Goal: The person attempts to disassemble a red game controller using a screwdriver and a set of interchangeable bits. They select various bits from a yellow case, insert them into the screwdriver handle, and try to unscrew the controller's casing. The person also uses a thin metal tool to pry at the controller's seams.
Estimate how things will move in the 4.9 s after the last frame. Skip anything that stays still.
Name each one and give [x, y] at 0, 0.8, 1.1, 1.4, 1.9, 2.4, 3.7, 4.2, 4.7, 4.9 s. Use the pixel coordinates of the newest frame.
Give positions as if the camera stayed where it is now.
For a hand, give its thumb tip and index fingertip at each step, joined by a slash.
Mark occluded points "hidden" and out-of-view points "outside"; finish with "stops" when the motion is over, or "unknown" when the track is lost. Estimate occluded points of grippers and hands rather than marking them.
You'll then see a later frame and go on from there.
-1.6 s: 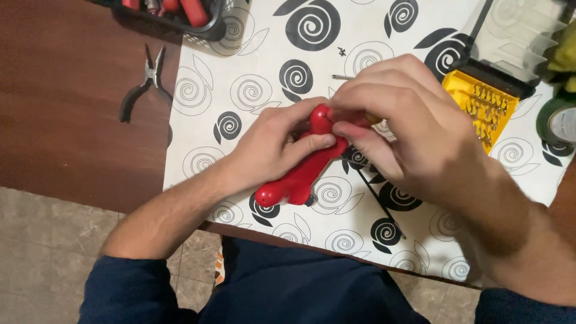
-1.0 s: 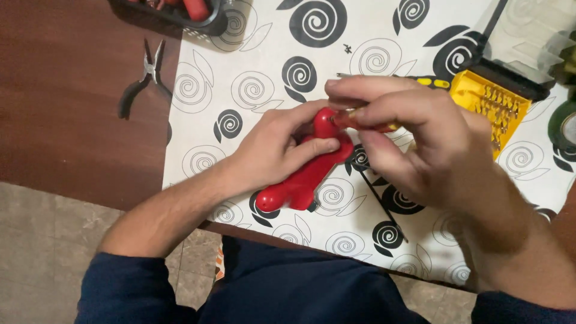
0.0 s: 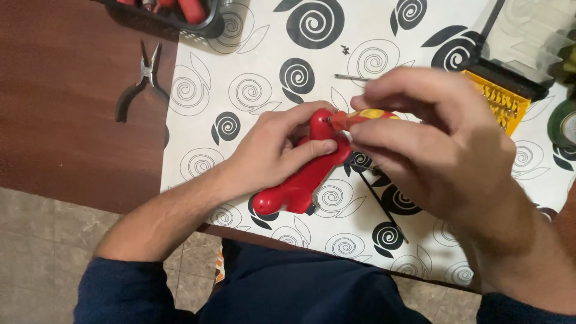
red game controller: [303, 174] [306, 179] [306, 178] [306, 182] [307, 187] stops
red and yellow screwdriver handle: [363, 119] [359, 134] [360, 132] [358, 153] [353, 155] [348, 157] [362, 146] [350, 145] [356, 144] [351, 149]
left hand: [334, 144]/[342, 117] [330, 147]/[339, 125] [336, 149]/[341, 119] [334, 150]/[346, 120] [337, 154]/[347, 129] [335, 153]/[343, 129] [337, 160]/[347, 130] [335, 158]/[345, 124] [332, 153]/[339, 130] [334, 155]/[343, 129]
right hand: [353, 136]/[353, 122] [327, 165]/[333, 117] [362, 171]/[375, 125] [356, 170]/[372, 138] [359, 199]/[339, 163] [352, 183]/[332, 163] [376, 163]/[371, 181] [359, 168]/[341, 157] [364, 174]/[341, 159] [365, 165]/[346, 164]

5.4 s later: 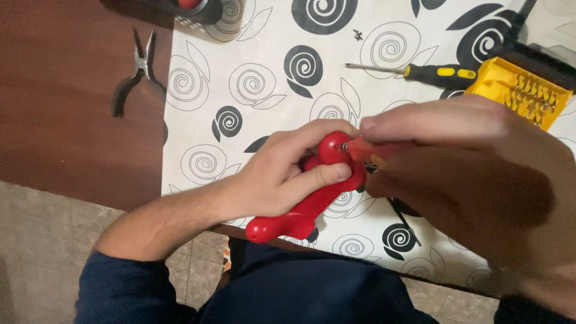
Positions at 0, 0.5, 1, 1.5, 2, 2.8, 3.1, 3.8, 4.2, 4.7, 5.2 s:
red game controller: [311, 200] [310, 204] [313, 203] [306, 199] [303, 182] [332, 128] [347, 185] stops
red and yellow screwdriver handle: [369, 153] [384, 171] [362, 160] [409, 131] [476, 88] [462, 144] [457, 174] [501, 209] [498, 209] [499, 209] [503, 212]
small metal screwdriver bit: [344, 147] [343, 155] [341, 150] [350, 145] [361, 138] [434, 195] hidden hidden hidden hidden hidden
left hand: [344, 168]/[357, 134] [343, 174]/[356, 137] [346, 172]/[357, 138] [341, 157]/[353, 130] [338, 147]/[346, 111] [442, 225]/[445, 218] [474, 251]/[473, 237] [488, 180]/[470, 168] [481, 166]/[472, 155] [516, 146]/[504, 140] [515, 108]/[506, 113]
right hand: [374, 181]/[370, 149] [394, 215]/[378, 184] [388, 232]/[367, 202] [371, 186]/[334, 162] [474, 76]/[509, 48] [495, 120]/[479, 113] [483, 158]/[470, 153] [493, 205]/[508, 195] [489, 205]/[501, 192] [493, 205]/[504, 191] [492, 207]/[509, 198]

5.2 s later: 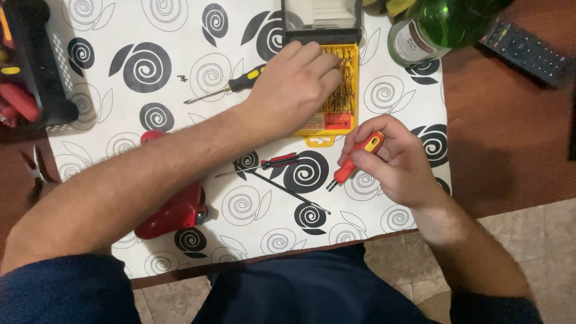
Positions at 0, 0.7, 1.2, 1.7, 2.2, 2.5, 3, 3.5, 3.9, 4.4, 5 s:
red and yellow screwdriver handle: [358, 157] [355, 156] [331, 152] [293, 146] [292, 141] hidden hidden hidden hidden hidden hidden
yellow bit case with clear lid: [329, 65] [329, 65] [329, 65] [329, 65] [322, 58] [310, 83] [312, 133] [258, 126] [216, 124] [231, 138] [236, 161]
left hand: [327, 74]/[326, 81] [333, 79]/[323, 80] [315, 154]/[318, 130] [280, 137]/[282, 128] [276, 128]/[285, 118] [246, 71]/[258, 50] [261, 142]/[284, 119] [200, 132]/[231, 96] [144, 140]/[174, 88] [154, 160]/[190, 99] [149, 173]/[193, 124]
right hand: [351, 156]/[355, 144] [348, 159]/[353, 144] [323, 169]/[344, 160] [336, 143]/[346, 116] [352, 130]/[356, 126] [360, 168]/[365, 152] [378, 243]/[394, 218] [355, 220]/[343, 193] [210, 127]/[202, 115] [226, 152]/[219, 128] [231, 146]/[227, 140]

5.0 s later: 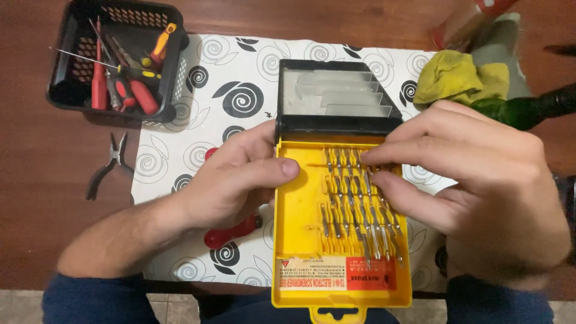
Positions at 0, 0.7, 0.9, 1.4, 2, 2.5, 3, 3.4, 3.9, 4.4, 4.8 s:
yellow bit case with clear lid: [339, 180] [338, 177] [336, 171] [335, 163] [331, 159] [332, 158] [336, 162] [336, 165] [332, 159] stops
left hand: [294, 169]/[318, 146] [295, 172]/[320, 145] [296, 175]/[320, 141] [297, 178]/[317, 140] [298, 176]/[318, 132] [299, 179]/[318, 133] [298, 168]/[316, 135] [295, 168]/[316, 140] [291, 163]/[311, 135] [290, 167]/[313, 134] [288, 163]/[309, 135]
right hand: [366, 164]/[369, 159] [374, 157]/[366, 155] [369, 159]/[365, 155] [364, 163]/[362, 153] [361, 165]/[363, 149] [355, 169]/[356, 151] [359, 177]/[356, 153] [363, 175]/[356, 156] [369, 181]/[362, 164] [374, 185]/[365, 172] [373, 179]/[365, 169]

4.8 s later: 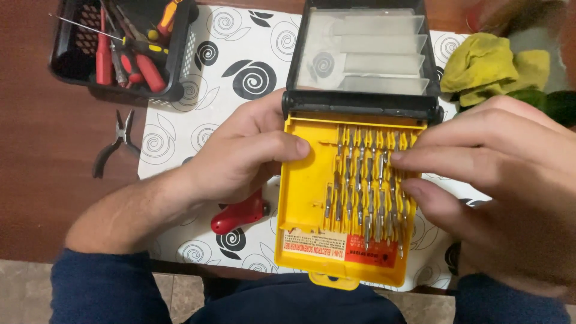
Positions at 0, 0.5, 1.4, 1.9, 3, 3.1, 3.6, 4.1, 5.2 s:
yellow bit case with clear lid: [353, 147] [337, 135] [333, 127] [327, 114] [330, 114] [329, 114] [330, 115] [329, 117] [334, 124]
left hand: [307, 149]/[331, 119] [292, 120]/[313, 95] [288, 119]/[307, 87] [283, 119]/[297, 77] [286, 112]/[304, 77] [286, 111]/[304, 78] [285, 114]/[303, 75] [286, 116]/[302, 78] [291, 124]/[309, 86]
right hand: [400, 171]/[394, 160] [409, 168]/[407, 154] [401, 169]/[403, 152] [387, 173]/[393, 159] [398, 156]/[391, 145] [398, 155]/[391, 144] [395, 157]/[388, 148] [391, 161]/[387, 148] [395, 150]/[398, 137]

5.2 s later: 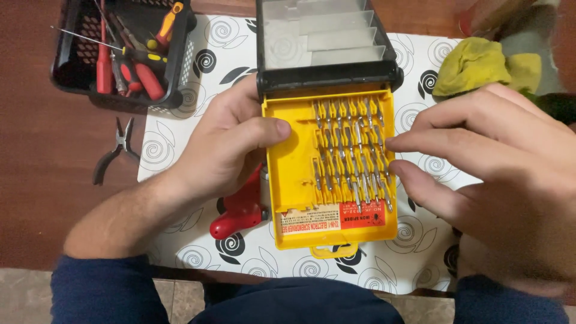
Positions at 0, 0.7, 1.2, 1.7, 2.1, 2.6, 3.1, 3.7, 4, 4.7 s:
yellow bit case with clear lid: [328, 129] [330, 132] [332, 133] [333, 134] [335, 135] [336, 136] [335, 136] [332, 135] [338, 135] [339, 139]
left hand: [286, 129]/[304, 91] [287, 134]/[300, 100] [289, 136]/[302, 101] [292, 139]/[306, 103] [293, 141]/[307, 108] [295, 141]/[311, 106] [294, 138]/[312, 106] [293, 135]/[308, 106] [302, 138]/[317, 108] [301, 137]/[316, 114]
right hand: [389, 153]/[391, 140] [384, 149]/[387, 134] [380, 150]/[385, 136] [376, 150]/[380, 139] [370, 163]/[381, 145] [373, 149]/[377, 140] [373, 159]/[381, 153] [370, 156]/[378, 155] [356, 158]/[366, 148] [374, 149]/[365, 140]

